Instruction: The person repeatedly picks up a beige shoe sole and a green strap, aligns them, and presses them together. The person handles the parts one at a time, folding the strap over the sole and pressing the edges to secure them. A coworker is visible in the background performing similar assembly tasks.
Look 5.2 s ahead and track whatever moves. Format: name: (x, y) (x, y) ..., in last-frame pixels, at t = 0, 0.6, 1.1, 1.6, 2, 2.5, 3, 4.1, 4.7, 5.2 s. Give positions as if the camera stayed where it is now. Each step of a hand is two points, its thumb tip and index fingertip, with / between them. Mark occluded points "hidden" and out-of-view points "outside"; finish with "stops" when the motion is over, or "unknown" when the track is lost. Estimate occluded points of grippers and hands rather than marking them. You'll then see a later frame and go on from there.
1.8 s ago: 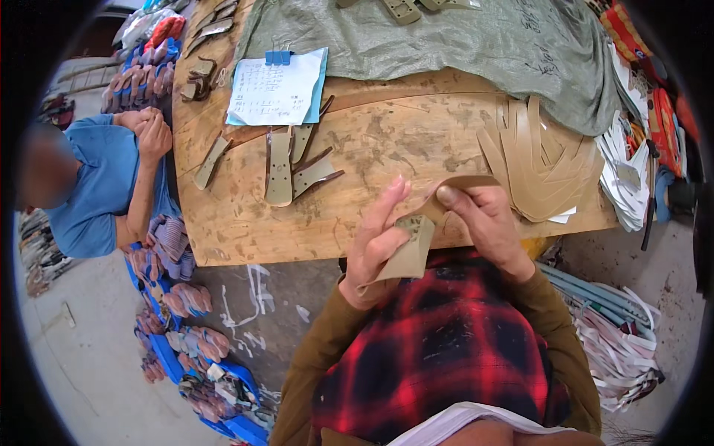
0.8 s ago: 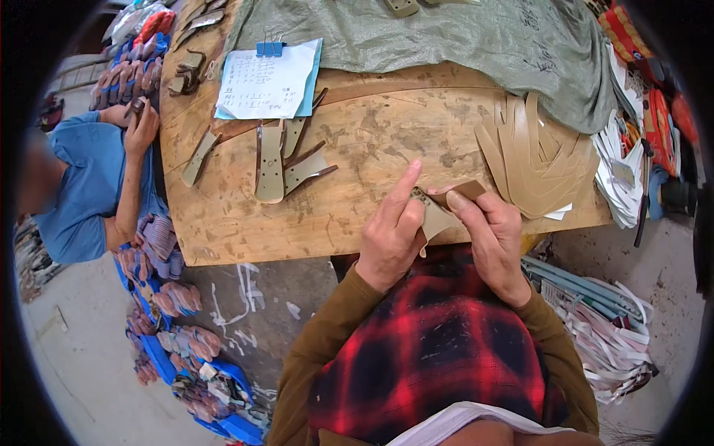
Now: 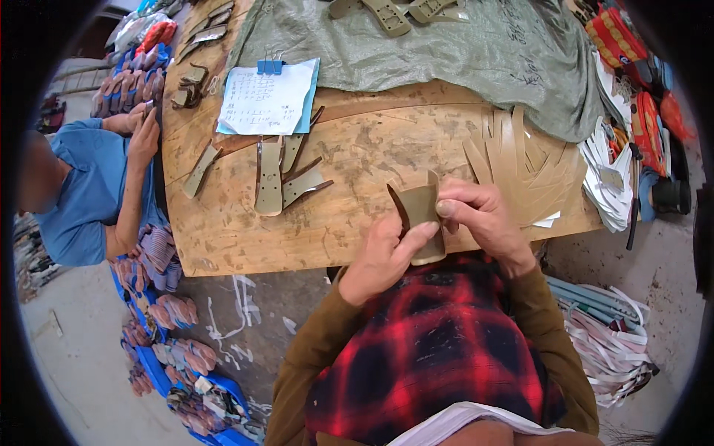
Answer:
olive green perforated piece: (421, 221) (197, 181) (168, 148) hidden hidden hidden hidden hidden hidden hidden
tan V-shaped strip: (402, 210) (202, 171) (169, 140) hidden hidden hidden hidden hidden hidden hidden
paper sheets with blue binder clip: (268, 99) (268, 99) (271, 84) (276, 92) (375, 95) stops
green woven sack with heap of olive pieces: (422, 39) (422, 39) outside outside (426, 5) (464, 29) (462, 26) (447, 1) outside (457, 14)
left hand: (427, 226)/(431, 213) (197, 191)/(179, 184) (302, 112)/(302, 86) (292, 133)/(294, 120) (378, 107)/(358, 59) (390, 129)/(388, 93) (474, 124)/(463, 102) (359, 40)/(349, 33) (326, 51)/(326, 55) (327, 47)/(329, 54)
right hand: (441, 203)/(427, 203) (464, 84)/(463, 54) (496, 74)/(487, 66) (517, 82)/(504, 72) (535, 99)/(524, 92) (572, 154)/(562, 132) (530, 86)/(538, 86) (547, 62)/(550, 50) (363, 25)/(366, 22) (408, 25)/(399, 19)

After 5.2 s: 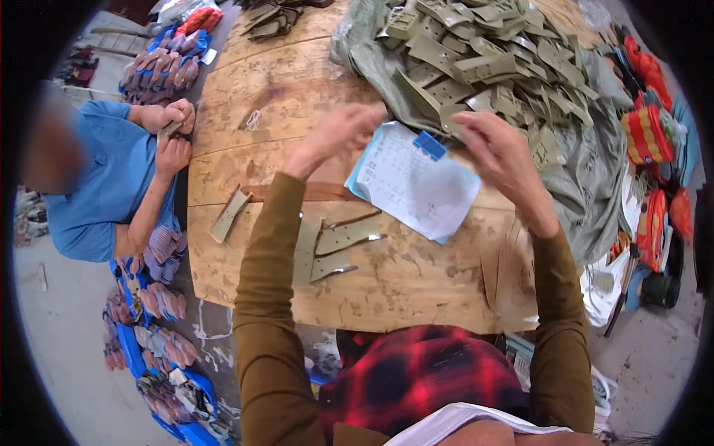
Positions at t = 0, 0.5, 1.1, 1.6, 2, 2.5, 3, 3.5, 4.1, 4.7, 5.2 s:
paper sheets with blue binder clip: (414, 182) (367, 207) (371, 215) stops
tan V-shaped strip: hidden hidden (503, 301) (443, 295) (430, 279) (418, 293) (440, 309) (434, 315) (437, 309) (460, 327) (460, 324)
olive green perforated piece: hidden (499, 149) (499, 149) (499, 149) (492, 141) (524, 167) (504, 299) (475, 311) (471, 326) (452, 347) (450, 334)
left hand: (377, 118)/(375, 121) (317, 183)/(309, 162) (301, 236)/(270, 209) (453, 307)/(459, 298) (411, 281)/(428, 264) (396, 289)/(420, 268) (423, 300)/(449, 283) (430, 307)/(455, 294) (433, 309)/(458, 297) (436, 341)/(439, 332) (426, 343)/(440, 327)
right hand: (466, 134)/(458, 122) (527, 280)/(531, 269) (512, 308)/(521, 307) (461, 301)/(470, 286) (481, 164)/(502, 147) (522, 187)/(513, 171) (486, 316)/(491, 294) (463, 324)/(468, 304) (460, 328)/(467, 319) (460, 342)/(461, 336) (452, 334)/(455, 327)

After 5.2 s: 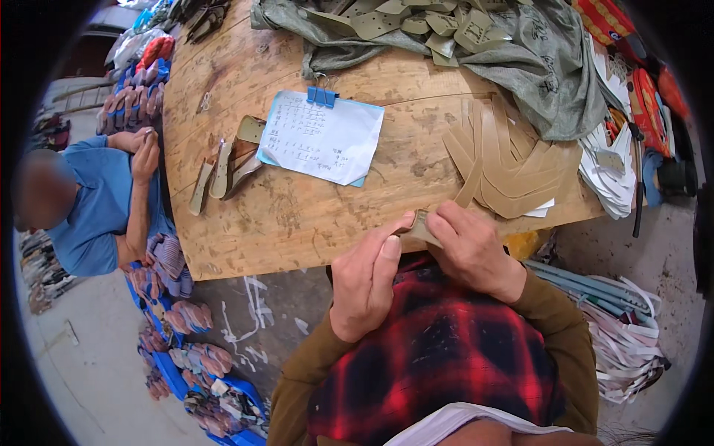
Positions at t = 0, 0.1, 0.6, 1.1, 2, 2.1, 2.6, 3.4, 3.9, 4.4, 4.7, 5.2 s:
tan V-shaped strip: (433, 216) (426, 217) (412, 209) (410, 202) (400, 214) (396, 160) (434, 194) (392, 201) (388, 214) (246, 212) stops
olive green perforated piece: (423, 230) (417, 230) (411, 218) (418, 221) (419, 221) (395, 224) (405, 234) (407, 195) (399, 232) (239, 210) stops
tan V-shaped strip: hidden hidden hidden hidden hidden hidden hidden hidden hidden (499, 197) (504, 184) (380, 181)
left hand: (389, 239)/(404, 219) (389, 235)/(404, 217) (376, 205)/(382, 196) (398, 201)/(415, 194) (415, 222)/(415, 190) (404, 223)/(399, 194) (387, 222)/(382, 229) (406, 210)/(396, 202) (396, 237)/(395, 221) (366, 204)/(368, 184) (479, 201)/(482, 190) (378, 178)/(400, 165)
right hand: (435, 238)/(432, 225) (429, 240)/(429, 225) (430, 228)/(430, 218) (423, 238)/(410, 206) (412, 232)/(411, 191) (429, 217)/(436, 170) (419, 204)/(408, 193) (475, 149)/(455, 157) (421, 185)/(418, 200) (508, 185)/(515, 176) (514, 188)/(520, 180) (463, 24)/(493, 20)

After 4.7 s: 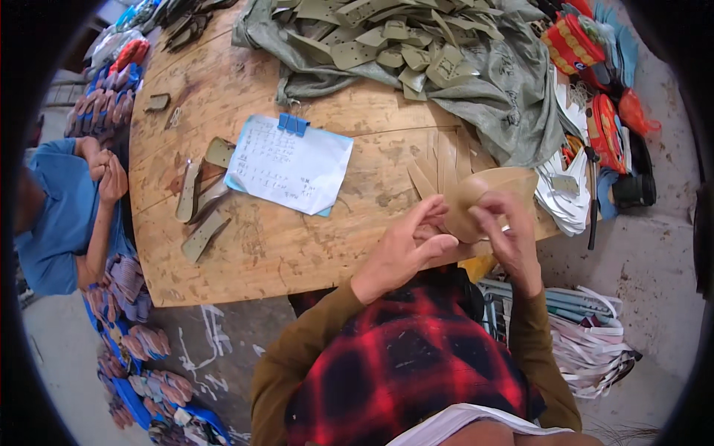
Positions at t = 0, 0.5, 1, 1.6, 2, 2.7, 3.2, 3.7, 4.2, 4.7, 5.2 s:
tan V-shaped strip: (466, 212) (352, 211) (356, 211) (368, 219) (366, 221) (370, 216) (392, 233) (394, 237) (376, 228) (365, 230) (382, 215)
olive green perforated piece: hidden (447, 71) (481, 96) (425, 197) (415, 205) (417, 231) (391, 258) (383, 260) (388, 250) (382, 242) (359, 269)
left hand: (443, 229)/(445, 218) (350, 208)/(370, 195) (344, 202)/(362, 188) (351, 204)/(381, 192) (353, 210)/(385, 196) (356, 209)/(383, 202) (367, 249)/(366, 246) (359, 255)/(376, 235) (373, 245)/(381, 238) (378, 245)/(381, 211) (369, 263)/(365, 243)
right hand: (476, 216)/(482, 208) (437, 57)/(465, 54) (494, 100)/(493, 89) (408, 223)/(407, 196) (403, 228)/(402, 206) (403, 241)/(407, 220) (405, 258)/(403, 246) (401, 261)/(402, 245) (392, 268)/(379, 234) (389, 259)/(385, 241) (402, 235)/(381, 217)

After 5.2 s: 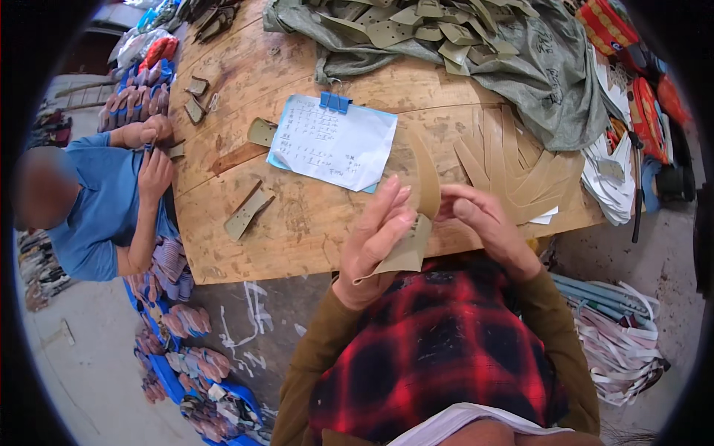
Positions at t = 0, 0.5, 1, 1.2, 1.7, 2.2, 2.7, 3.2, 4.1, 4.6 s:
tan V-shaped strip: (428, 192) (438, 201) (425, 206) (395, 210) (370, 216) (224, 200) stops
olive green perforated piece: (404, 248) (419, 228) (423, 220) (411, 201) (387, 235) (218, 205) stops
tan V-shaped strip: hidden hidden hidden hidden hidden (503, 210) (444, 195) (368, 182) (383, 202) (382, 208)
olive green perforated piece: hidden hidden hidden hidden hidden hidden hidden (495, 59) (433, 91) (437, 78)
left hand: (414, 239)/(410, 218) (411, 220)/(407, 215) (406, 213)/(406, 207) (410, 215)/(407, 197) (387, 234)/(380, 215) (422, 220)/(422, 201) (434, 193)/(448, 188) (362, 178)/(379, 157) (353, 196)/(379, 172) (349, 199)/(379, 176)
right hand: (448, 212)/(428, 194) (431, 202)/(420, 196) (461, 200)/(437, 192) (474, 172)/(455, 159) (507, 155)/(499, 161) (511, 210)/(520, 205) (503, 99)/(502, 98) (522, 58)/(530, 69) (437, 88)/(426, 66) (435, 85)/(442, 78)

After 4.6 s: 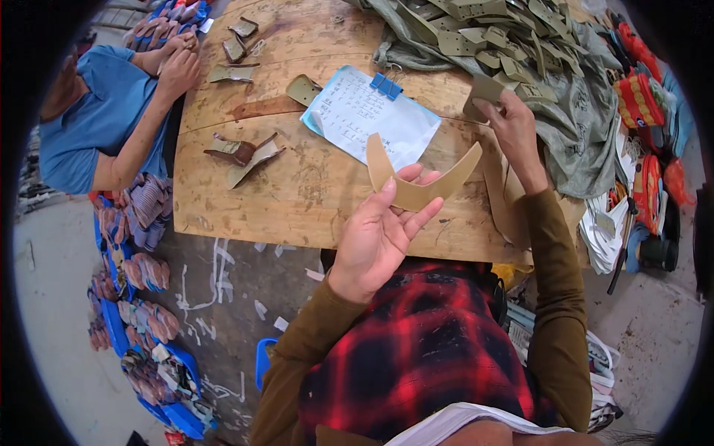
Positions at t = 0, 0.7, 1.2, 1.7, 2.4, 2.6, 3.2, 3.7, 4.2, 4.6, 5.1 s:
tan V-shaped strip: (414, 196) (432, 197) (434, 196) (441, 199) (456, 218) (449, 215) (457, 213) (424, 203) (426, 209) (421, 206) (420, 206)
olive green perforated piece: (483, 98) (479, 201) (482, 205) (473, 225) (457, 245) (455, 246) (448, 235) (412, 234) (429, 239) (434, 238) (427, 233)
left hand: (387, 179)/(417, 167) (425, 190)/(457, 183) (427, 192)/(458, 184) (422, 174)/(447, 175) (424, 206)/(421, 210) (401, 176)/(408, 173) (424, 208)/(428, 204) (372, 193)/(376, 185) (402, 201)/(401, 198) (397, 192)/(395, 189) (403, 200)/(400, 195)
right hand: (480, 104)/(487, 100) (466, 214)/(475, 185) (468, 217)/(475, 190) (466, 232)/(477, 213) (464, 245)/(472, 232) (461, 246)/(469, 234) (452, 242)/(459, 227) (428, 234)/(434, 216) (440, 240)/(447, 225) (443, 235)/(446, 224) (435, 238)/(439, 223)

